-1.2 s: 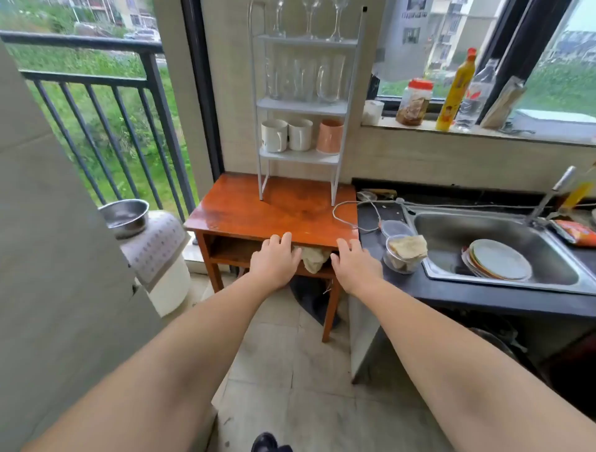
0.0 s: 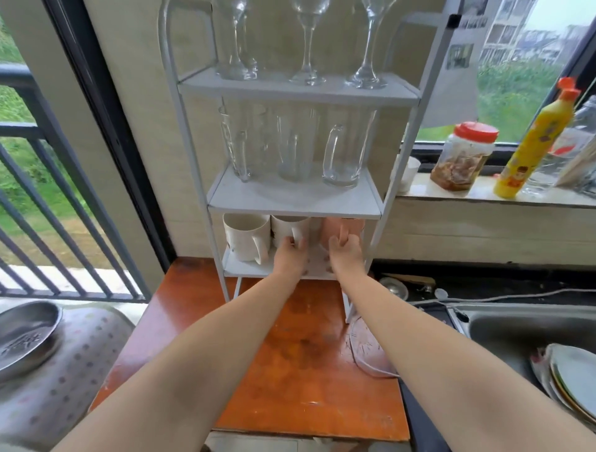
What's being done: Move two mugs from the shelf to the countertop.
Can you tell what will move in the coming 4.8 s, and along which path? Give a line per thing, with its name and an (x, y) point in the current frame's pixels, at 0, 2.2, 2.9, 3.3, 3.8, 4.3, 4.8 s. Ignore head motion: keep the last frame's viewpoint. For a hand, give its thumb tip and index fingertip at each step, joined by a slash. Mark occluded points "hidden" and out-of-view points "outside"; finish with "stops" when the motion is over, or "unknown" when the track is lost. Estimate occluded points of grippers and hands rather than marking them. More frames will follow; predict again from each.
left hand: (304, 242)/(303, 247) outside unknown

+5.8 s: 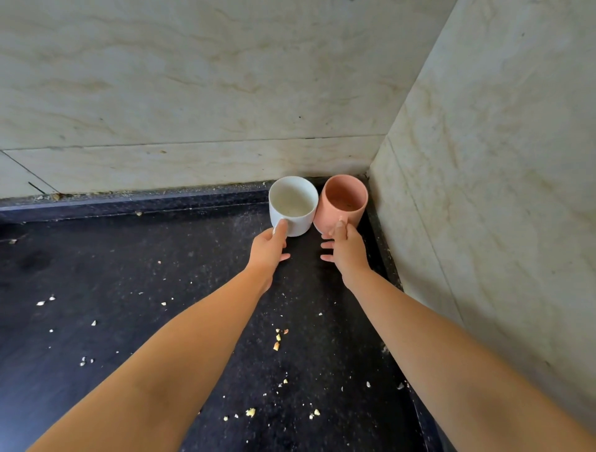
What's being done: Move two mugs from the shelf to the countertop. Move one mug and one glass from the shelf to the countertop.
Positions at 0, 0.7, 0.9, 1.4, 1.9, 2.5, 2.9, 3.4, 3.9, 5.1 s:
left hand: (282, 221)/(285, 241) (264, 238)/(256, 224) (231, 270)/(223, 238) outside unknown
right hand: (341, 221)/(329, 230) (346, 228)/(355, 212) (293, 267)/(292, 231) (92, 376)/(73, 323) outside unknown

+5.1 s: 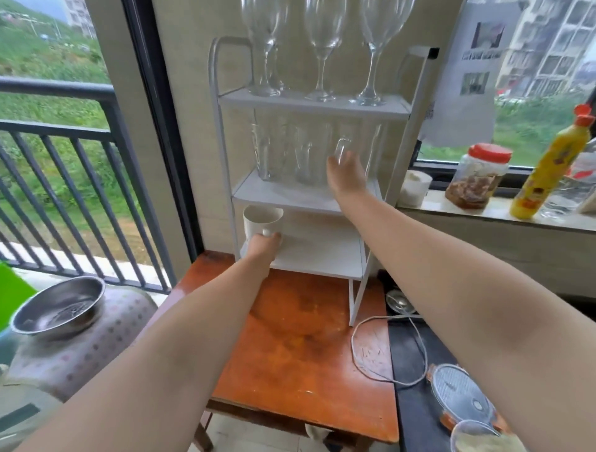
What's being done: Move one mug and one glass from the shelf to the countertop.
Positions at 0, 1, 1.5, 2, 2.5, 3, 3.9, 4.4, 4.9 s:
white ceramic mug: (264, 225) (263, 248) (236, 349) outside hidden hidden hidden hidden hidden
tall smooth glass with handle: (354, 152) (348, 169) (344, 410) outside hidden hidden hidden hidden hidden
left hand: (277, 234)/(274, 242) (263, 251)/(263, 252) (239, 343)/(251, 345) outside unknown
right hand: (334, 159)/(339, 160) (342, 158)/(327, 174) (348, 298)/(326, 324) outside unknown

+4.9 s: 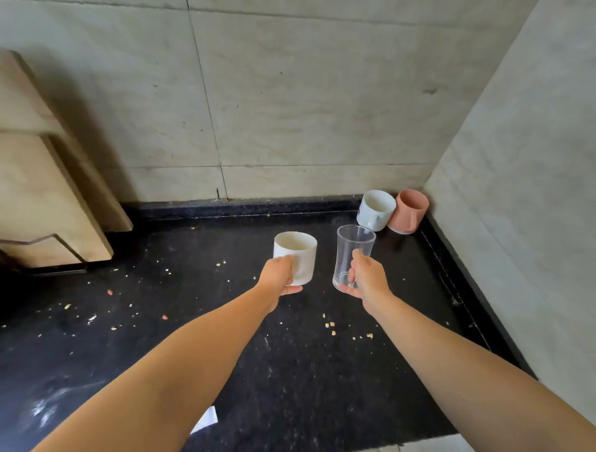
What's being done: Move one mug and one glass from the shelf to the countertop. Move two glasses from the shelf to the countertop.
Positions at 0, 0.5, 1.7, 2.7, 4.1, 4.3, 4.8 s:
white ceramic mug: (295, 257) (312, 210) (321, 200) (322, 236) hidden hidden hidden
tall smooth glass with handle: (353, 256) (344, 207) (349, 197) (358, 230) hidden hidden hidden
left hand: (287, 271)/(293, 263) (303, 230)/(305, 230) (302, 225)/(300, 230) (98, 415)/(96, 395) unknown
right hand: (353, 253)/(347, 259) (344, 216)/(338, 225) (344, 220)/(345, 228) (171, 354)/(151, 337) unknown

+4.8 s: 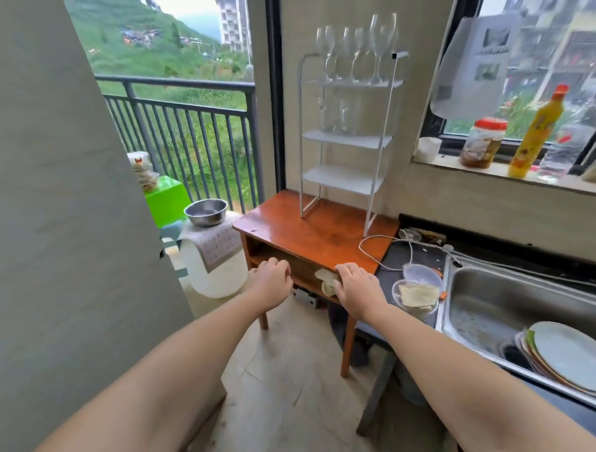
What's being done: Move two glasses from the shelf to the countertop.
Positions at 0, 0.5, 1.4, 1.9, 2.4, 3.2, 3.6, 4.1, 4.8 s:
patterned glass with handle: (328, 114) (328, 114) (323, 108) (322, 112) (308, 123) (306, 238) (355, 369) outside hidden
ribbed glass with handle: (347, 116) (347, 116) (344, 110) (342, 113) (339, 124) (335, 270) outside hidden hidden
left hand: (288, 274)/(288, 273) (304, 187)/(303, 188) (326, 121)/(324, 121) (323, 112)/(327, 119) (312, 126)/(314, 130) (308, 242)/(311, 252) (356, 368)/(360, 386) outside unknown
right hand: (334, 279)/(334, 268) (328, 189)/(331, 183) (338, 118)/(341, 122) (352, 111)/(344, 117) (350, 122)/(344, 131) (349, 275)/(333, 283) outside unknown

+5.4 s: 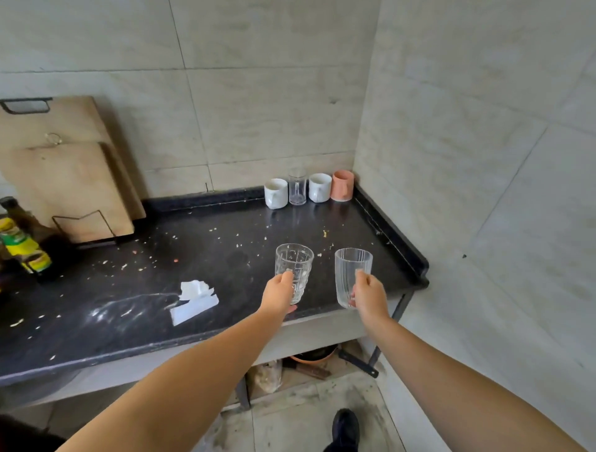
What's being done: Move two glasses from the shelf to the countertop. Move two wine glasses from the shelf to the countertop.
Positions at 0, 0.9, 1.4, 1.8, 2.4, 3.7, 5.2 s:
patterned glass with handle: (293, 270) (336, 192) (337, 192) (336, 189) (335, 191) hidden hidden
ribbed glass with handle: (353, 276) (355, 192) (356, 190) (357, 189) (356, 189) hidden hidden
left hand: (289, 275)/(298, 276) (332, 203)/(336, 203) (334, 207)/(338, 208) (332, 204)/(335, 204) (319, 201)/(318, 205) outside unknown
right hand: (359, 271)/(353, 290) (359, 194)/(353, 201) (358, 197)/(350, 205) (358, 196)/(350, 202) (360, 200)/(359, 205) (193, 397)/(165, 387) unknown

